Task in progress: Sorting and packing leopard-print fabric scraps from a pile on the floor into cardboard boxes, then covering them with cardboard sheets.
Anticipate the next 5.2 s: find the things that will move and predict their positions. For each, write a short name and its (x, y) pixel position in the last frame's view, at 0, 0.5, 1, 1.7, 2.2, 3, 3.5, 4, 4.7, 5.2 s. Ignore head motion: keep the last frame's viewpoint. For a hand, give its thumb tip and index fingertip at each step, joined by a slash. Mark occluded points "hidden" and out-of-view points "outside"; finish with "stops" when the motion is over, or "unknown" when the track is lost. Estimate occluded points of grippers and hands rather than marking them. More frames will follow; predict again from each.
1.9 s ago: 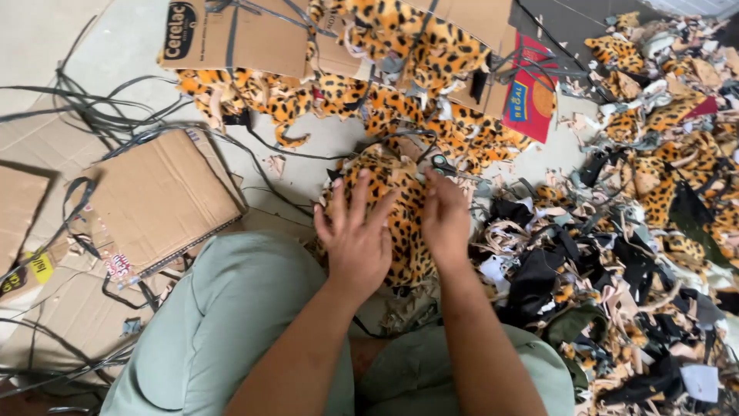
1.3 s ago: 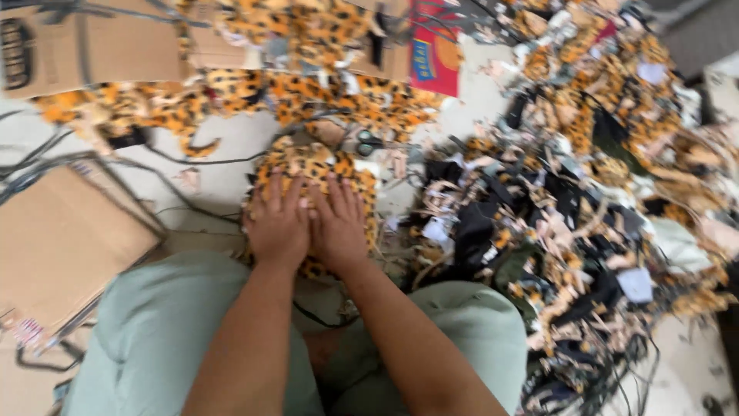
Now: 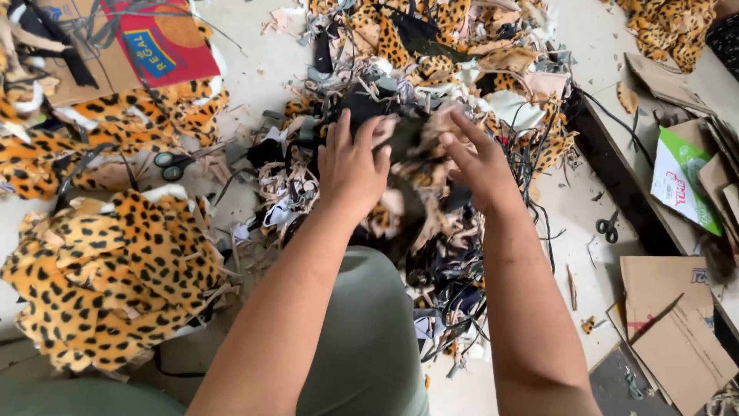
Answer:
wide leopard-print fabric piece: hidden hidden (466, 207) (238, 238) (107, 221) (98, 241) stops
bunch of dark and mixed fabric scraps: (406, 162) (373, 164) stops
left hand: (385, 152)/(373, 122) (388, 225)/(395, 202) (424, 225)/(434, 245) (195, 246)/(210, 208) (17, 243)/(5, 238) (81, 257)/(68, 232) (124, 240)/(84, 220) (398, 224)/(399, 203) (346, 218)/(360, 199) (357, 231)/(367, 208)
right hand: (437, 134)/(449, 112) (409, 228)/(419, 222) (465, 199)/(472, 196) (272, 248)/(256, 238) (138, 198)/(148, 195) (102, 268)/(83, 247) (229, 256)/(217, 228) (377, 241)/(374, 231) (414, 211)/(411, 206) (422, 215)/(423, 214)

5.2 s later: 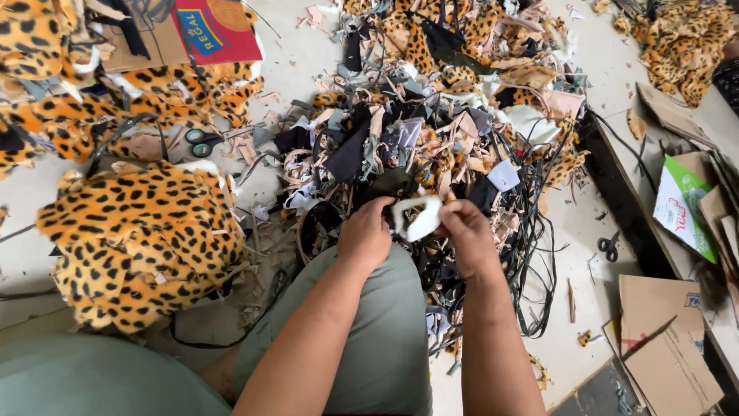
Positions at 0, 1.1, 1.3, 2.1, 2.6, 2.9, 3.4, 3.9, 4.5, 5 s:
white fabric scrap: (419, 217) (157, 256) (148, 266) (177, 265) (158, 273) stops
ragged leopard-print fabric strips: hidden hidden hidden (422, 182) (439, 172) (464, 175) (503, 165) (355, 146) (451, 162) (407, 173)
left hand: (379, 220)/(390, 199) (146, 242)/(153, 228) (113, 269)/(117, 259) (174, 274)/(160, 265) (345, 230)/(352, 225) (404, 210)/(418, 201) (433, 217)/(422, 184) (377, 142)/(393, 150) (396, 186)/(405, 158) (429, 197)/(391, 226)
right hand: (442, 211)/(442, 209) (193, 256)/(183, 218) (181, 253)/(189, 239) (192, 289)/(177, 275) (421, 194)/(431, 179) (501, 169)/(498, 159) (550, 157)/(544, 138) (445, 159)/(429, 148) (579, 114)/(577, 125) (480, 126)/(484, 125)

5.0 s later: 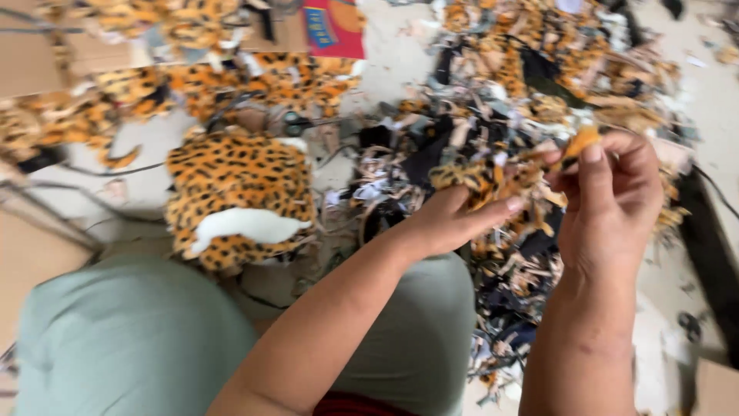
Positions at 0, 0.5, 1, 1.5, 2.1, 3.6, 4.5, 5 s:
ragged leopard-print fabric strips: (514, 173) (171, 160) (154, 173) (204, 167) (229, 162) (240, 172) (250, 181) (250, 181)
left hand: (522, 206)/(474, 226) (145, 162)/(114, 214) (97, 149)/(158, 129) (173, 146)/(181, 132) (186, 161)/(176, 153) (158, 167)/(172, 156) (270, 167)/(248, 125) (514, 234)/(527, 224)
right hand: (591, 146)/(594, 147) (308, 155)/(305, 149) (270, 183)/(257, 169) (285, 153)/(284, 151) (296, 133)/(287, 134) (325, 150)/(316, 141) (304, 194)/(298, 161) (489, 226)/(508, 208)

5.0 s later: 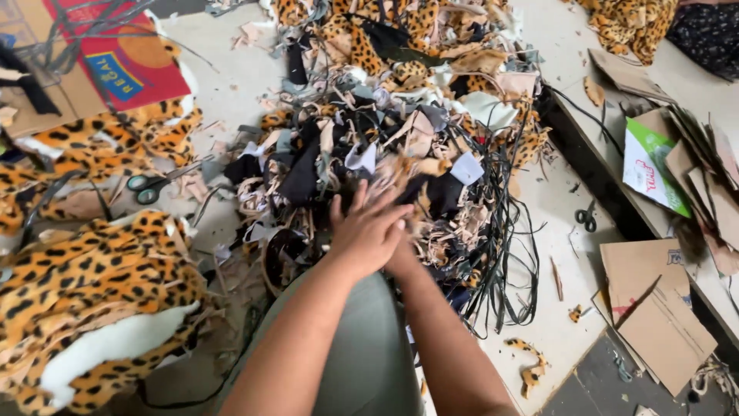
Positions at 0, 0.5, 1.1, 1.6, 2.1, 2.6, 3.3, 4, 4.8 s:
tangled clump of tan and black scraps: hidden hidden (402, 173) (372, 168) (472, 111) (405, 149) hidden hidden hidden
narrow leopard-print fabric scrap: hidden (376, 197) (376, 197) (376, 197) (376, 197) (384, 213) (266, 281) (132, 294) (162, 262)
left hand: (400, 226)/(410, 210) (357, 219)/(349, 202) (366, 215)/(355, 214) (351, 211)/(342, 208) (365, 208)/(357, 212) (385, 212)/(377, 215) (249, 298)/(240, 268) (145, 320)/(165, 310) (165, 312)/(174, 302)
right hand: (386, 216)/(396, 193) (424, 190)/(427, 180) (413, 177)/(412, 166) (379, 178)/(371, 159) (478, 122)/(494, 105) (395, 226)/(384, 196) (267, 280)/(261, 274) (112, 270)/(90, 281) (143, 251)/(139, 233)

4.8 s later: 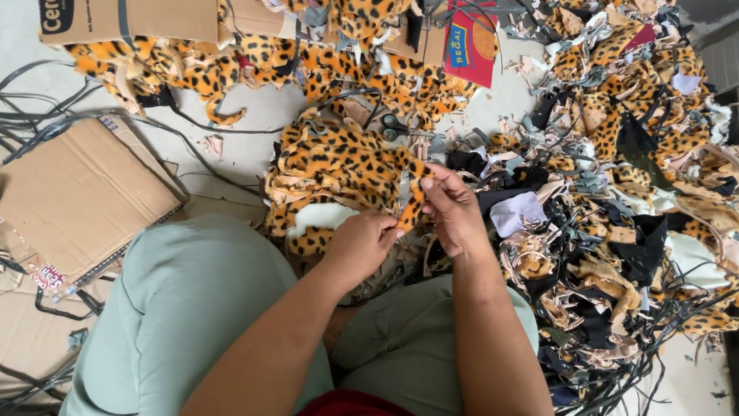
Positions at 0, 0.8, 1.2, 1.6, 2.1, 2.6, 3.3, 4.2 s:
narrow leopard-print fabric scrap: (411, 194) (394, 201) (396, 200) (401, 203) (388, 190) (394, 193) stops
crumpled tan-backed fabric scrap: (605, 281) (605, 281) (605, 281) (605, 281) (605, 281) (605, 281) (610, 281) (696, 297)
left hand: (401, 232)/(400, 227) (379, 209)/(389, 203) (395, 182)/(395, 185) (402, 205)/(418, 203) (382, 169)/(400, 173) (364, 178)/(370, 152) (561, 279)/(587, 274) (668, 268)/(664, 261)
right hand: (424, 181)/(424, 166) (406, 201)/(400, 184) (381, 230)/(398, 217) (406, 221)/(411, 215) (382, 230)/(378, 211) (354, 221)/(368, 187) (602, 295)/(623, 283) (709, 318)/(707, 306)

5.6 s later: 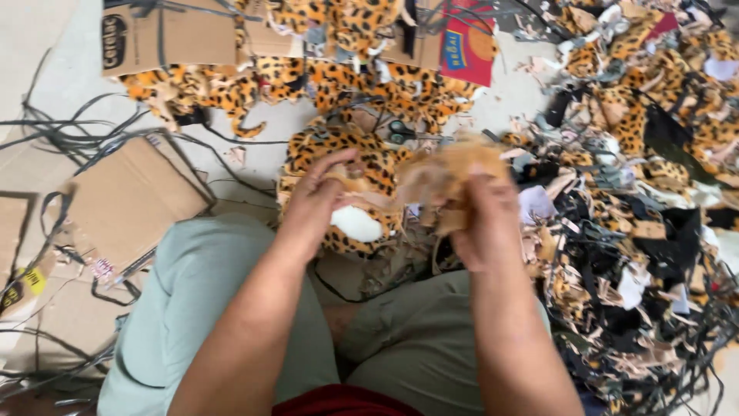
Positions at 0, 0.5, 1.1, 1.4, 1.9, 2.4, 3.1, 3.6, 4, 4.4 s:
crumpled tan-backed fabric scrap: (439, 179) (354, 188) (338, 170) (329, 159) (331, 172) (343, 173) stops
small stringy orange fabric scrap: hidden hidden hidden hidden hidden hidden hidden (559, 240) (555, 244) (622, 267)
left hand: (338, 187)/(353, 151) (330, 184)/(325, 162) (306, 144)/(306, 141) (307, 149)/(312, 139) (268, 165)/(278, 166) (316, 185)/(318, 195) (343, 169)/(341, 148) (364, 178)/(357, 142) (511, 243)/(544, 229) (557, 238)/(555, 236)
right hand: (472, 157)/(464, 148) (367, 189)/(377, 185) (375, 180)/(377, 168) (331, 170)/(331, 158) (397, 155)/(383, 148) (375, 185)/(383, 183) (342, 187)/(342, 159) (364, 213)/(376, 169) (564, 250)/(562, 229) (638, 267)/(630, 271)

